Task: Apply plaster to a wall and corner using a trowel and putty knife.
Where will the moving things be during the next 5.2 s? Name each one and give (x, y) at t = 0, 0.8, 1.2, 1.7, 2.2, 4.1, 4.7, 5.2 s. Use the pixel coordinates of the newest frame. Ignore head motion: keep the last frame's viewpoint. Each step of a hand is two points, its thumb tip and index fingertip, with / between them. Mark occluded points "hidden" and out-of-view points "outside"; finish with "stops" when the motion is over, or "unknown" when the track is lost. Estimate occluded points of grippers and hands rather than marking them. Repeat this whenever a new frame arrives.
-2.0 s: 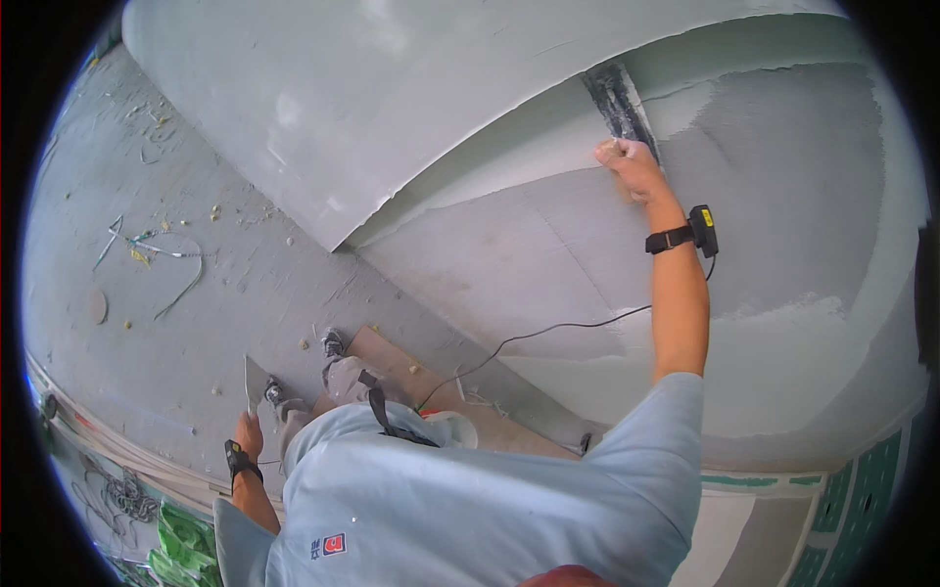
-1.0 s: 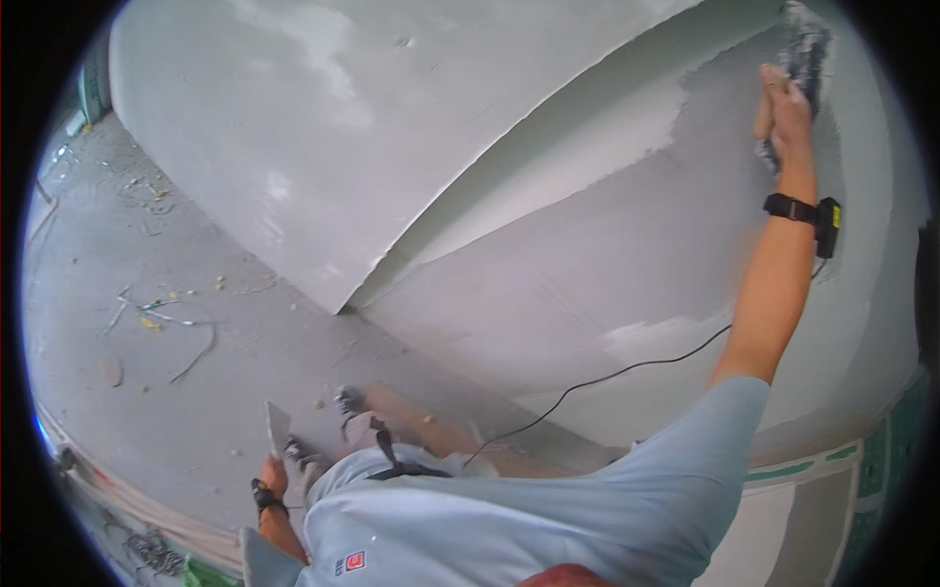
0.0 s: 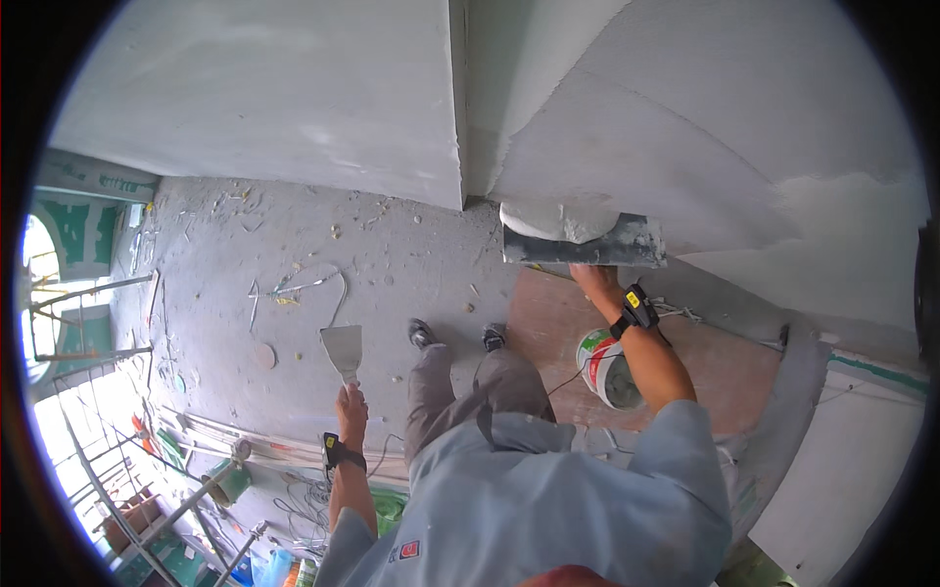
rectangular plastering trowel: (582, 239) (556, 201) (552, 186) (557, 178) (570, 163) (556, 266) (543, 274) (530, 267)
wide putty knife: (344, 354) (306, 287) (291, 344) (296, 333) (309, 299) (464, 292) (465, 280) (445, 255)
left hand: (351, 384)/(360, 386) (335, 304)/(344, 294) (323, 356)/(324, 338) (328, 348)/(328, 329) (337, 319)/(343, 305) (442, 321)/(452, 319) (442, 307)/(454, 313) (437, 296)/(448, 293)
right hand: (575, 253)/(577, 241) (538, 224)/(547, 211) (529, 209)/(538, 198) (530, 201)/(539, 191) (549, 194)/(557, 188) (577, 260)/(584, 254) (552, 261)/(559, 259) (539, 290)/(534, 279)

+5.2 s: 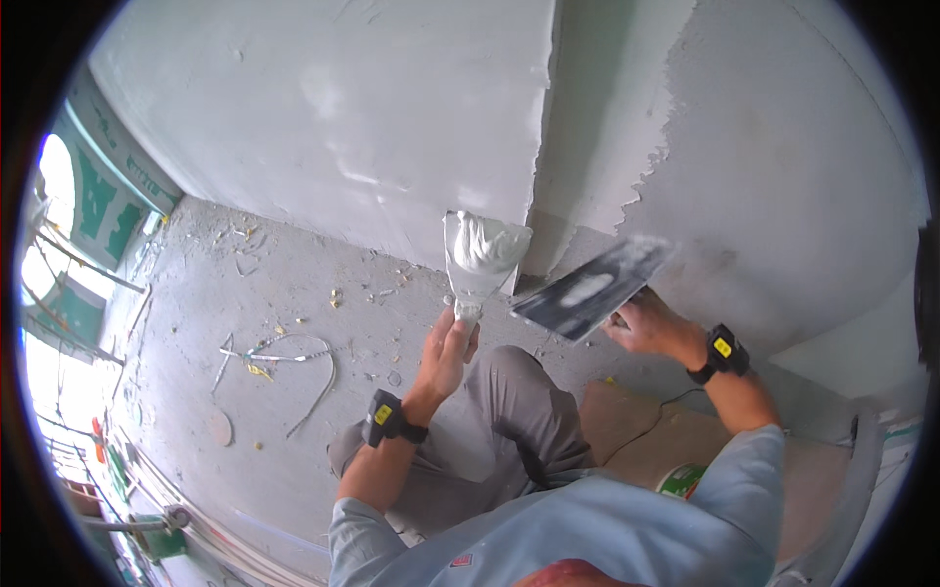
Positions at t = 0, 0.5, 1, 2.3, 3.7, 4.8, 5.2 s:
rectangular plastering trowel: (595, 288) (599, 286) (635, 285) (612, 211) (708, 60) (577, 291) (573, 279)
wide putty knife: (479, 260) (523, 334) (311, 264) (273, 301) (273, 288) (238, 384) (230, 414)
left hand: (460, 320)/(477, 325) (465, 360)/(478, 333) (329, 330)/(329, 323) (297, 343)/(308, 329) (303, 345)/(314, 333) unknown
right hand: (609, 324)/(601, 304) (594, 303)/(584, 278) (607, 303)/(611, 289) (595, 247)/(602, 238) (673, 143)/(683, 115) (556, 311)/(562, 303) (559, 300)/(567, 293)

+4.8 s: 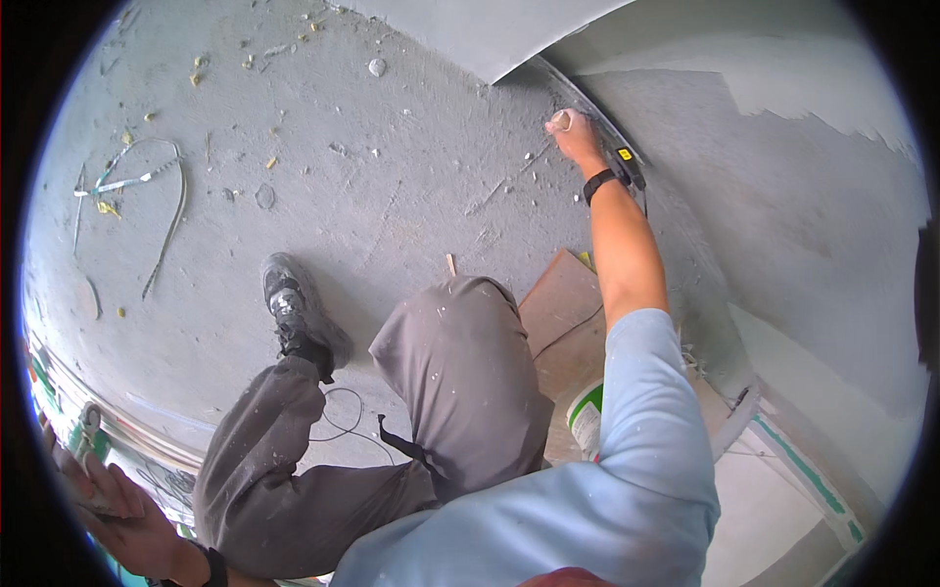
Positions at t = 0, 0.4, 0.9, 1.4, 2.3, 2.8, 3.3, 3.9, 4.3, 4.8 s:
rectangular plastering trowel: (590, 112) (600, 96) (673, 83) (792, 77) hidden hidden hidden (803, 27) (558, 116) (771, 294)
wide putty knife: hidden hidden hidden hidden hidden (765, 304) hidden hidden hidden (662, 227)
right hand: (547, 123)/(560, 115) (566, 115)/(579, 108) (622, 103)/(632, 97) (738, 95)/(739, 95) unknown

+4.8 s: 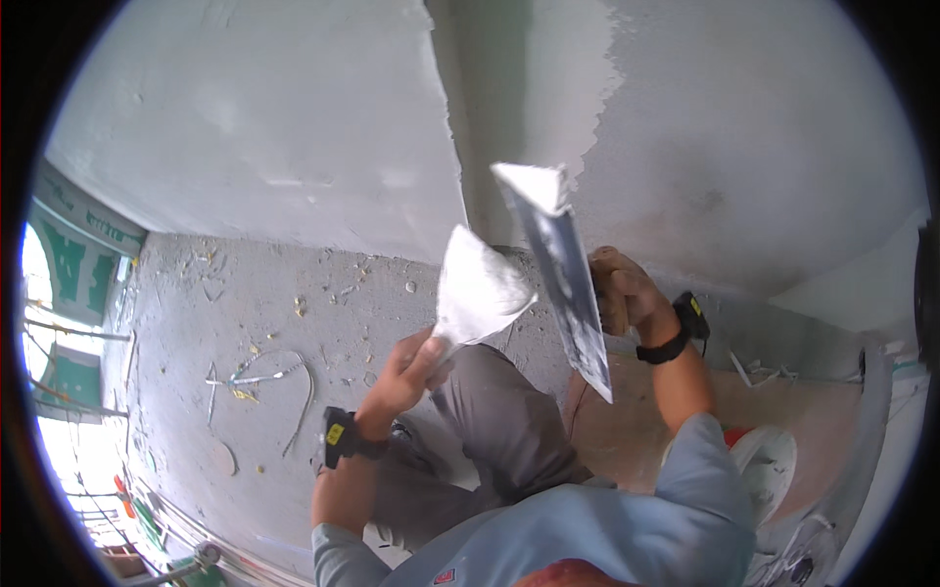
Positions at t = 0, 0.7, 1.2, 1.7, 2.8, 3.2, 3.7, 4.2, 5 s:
rectangular plastering trowel: (558, 276) (536, 274) (559, 270) (517, 254) (515, 71) outside hidden hidden hidden
wide putty knife: (474, 292) (257, 313) (232, 330) (213, 387) (166, 396) (167, 436) (150, 432) (111, 408) hidden
left hand: (429, 339)/(449, 351) (284, 369)/(321, 374) (268, 385)/(301, 385) (267, 429)/(280, 419) (165, 463)/(193, 490) (170, 500)/(195, 523) (153, 490)/(185, 516) (125, 485)/(168, 509) unknown
right hand: (613, 278)/(588, 291) (569, 309)/(559, 285) (572, 258)/(565, 263) (530, 247)/(539, 255) (534, 83)/(558, 90) outside/(526, 1) unknown

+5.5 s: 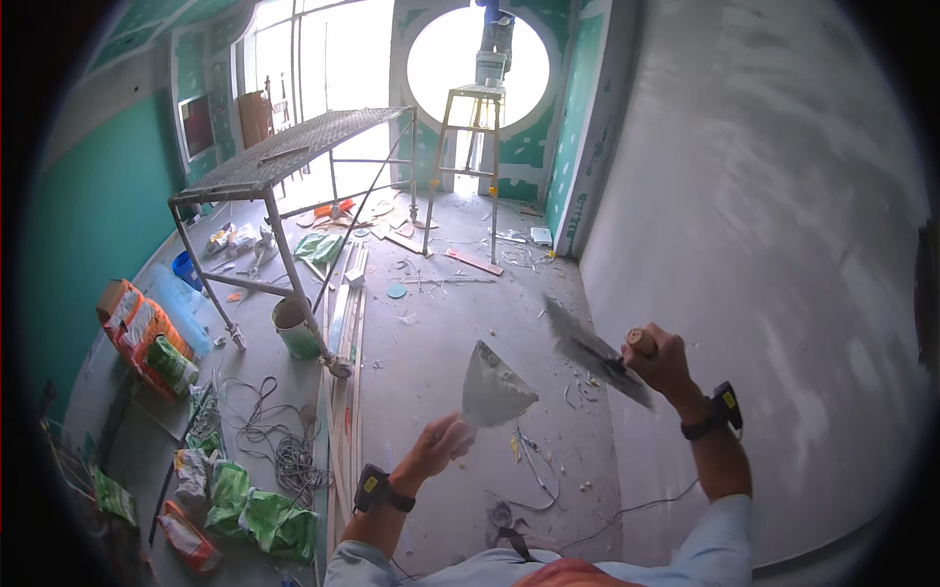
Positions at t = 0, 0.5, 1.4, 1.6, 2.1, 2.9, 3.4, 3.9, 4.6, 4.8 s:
rectangular plastering trowel: (596, 352) (472, 296) outside outside hidden hidden hidden hidden hidden hidden
wide putty knife: (492, 392) (442, 313) outside hidden hidden hidden hidden hidden hidden hidden
left hand: (461, 420)/(475, 434) (426, 341)/(443, 352) outside outside unknown
right hand: (628, 346)/(637, 344) (477, 295)/(483, 297) outside outside unknown

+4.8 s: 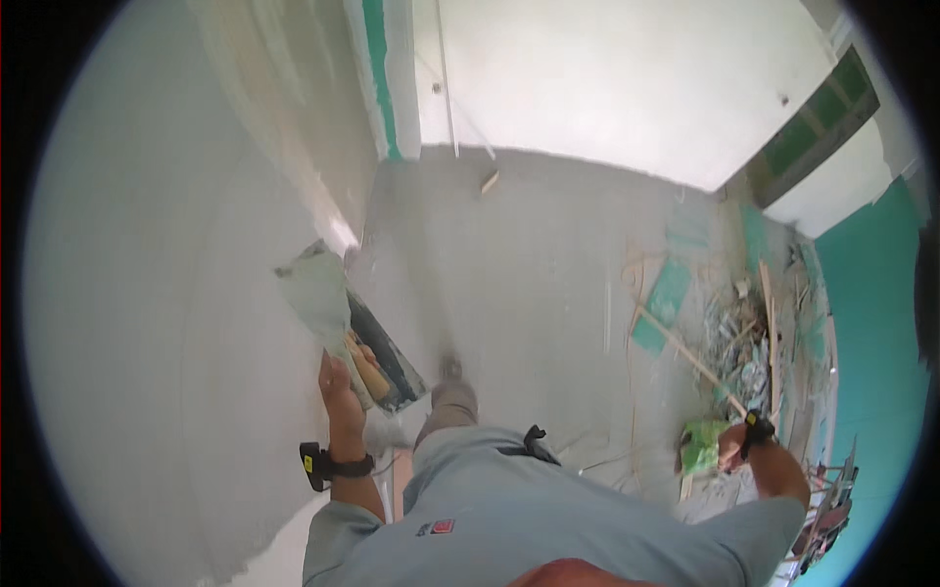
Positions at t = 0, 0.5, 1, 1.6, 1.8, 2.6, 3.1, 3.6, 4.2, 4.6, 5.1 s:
rectangular plastering trowel: (370, 340) (347, 311) (325, 341) (302, 332) (306, 350) (430, 485) (438, 473) (461, 452) outside outside outside
wide putty knife: (317, 298) (279, 279) (250, 340) (248, 365) (253, 389) (433, 526) (462, 520) (468, 497) outside outside outside
long perforated corner bead strip: (445, 70) (445, 70) (445, 70) outside (372, 3) (163, 362) (249, 439) (323, 430) (280, 565) outside outside
left hand: (329, 353)/(348, 331) (309, 349)/(323, 307) (299, 390)/(291, 361) (303, 382)/(301, 365) (309, 393)/(303, 383) (437, 486)/(430, 487) (459, 484)/(447, 488) (474, 476)/(465, 475) outside outside outside
right hand: (710, 431)/(714, 428) (879, 117)/(861, 89) outside outside outside/(357, 1) (152, 361)/(169, 378) (246, 425)/(266, 432) (315, 423)/(337, 428) (282, 565)/(290, 567) outside outside

